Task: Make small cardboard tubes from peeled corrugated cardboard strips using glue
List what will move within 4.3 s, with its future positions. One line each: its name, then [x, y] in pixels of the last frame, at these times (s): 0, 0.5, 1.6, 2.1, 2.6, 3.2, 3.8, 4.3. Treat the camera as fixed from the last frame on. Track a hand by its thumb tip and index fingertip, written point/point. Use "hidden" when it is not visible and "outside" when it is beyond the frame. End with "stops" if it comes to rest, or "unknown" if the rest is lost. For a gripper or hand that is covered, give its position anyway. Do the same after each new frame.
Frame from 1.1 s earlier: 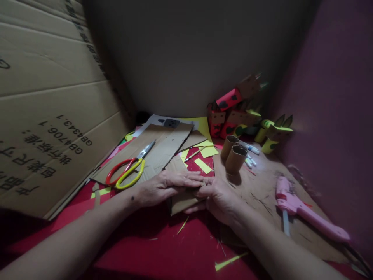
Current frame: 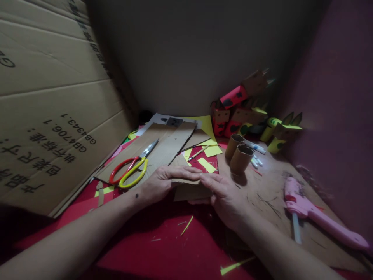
brown cardboard strip: [191, 188] [199, 172] [195, 172] [194, 173] [195, 174] [196, 173] [191, 168] [196, 171]
left hand: [191, 185]/[201, 181] [182, 161]/[178, 175] [186, 172]/[192, 171] [191, 173]/[197, 170] [191, 172]/[197, 176] [192, 175]/[198, 177] [182, 165]/[188, 166] [183, 168]/[189, 168]
right hand: [201, 176]/[190, 177] [207, 170]/[204, 164] [203, 170]/[200, 164] [202, 173]/[200, 166] [203, 171]/[204, 171] [205, 171]/[204, 172] [198, 181]/[201, 172] [206, 183]/[200, 188]

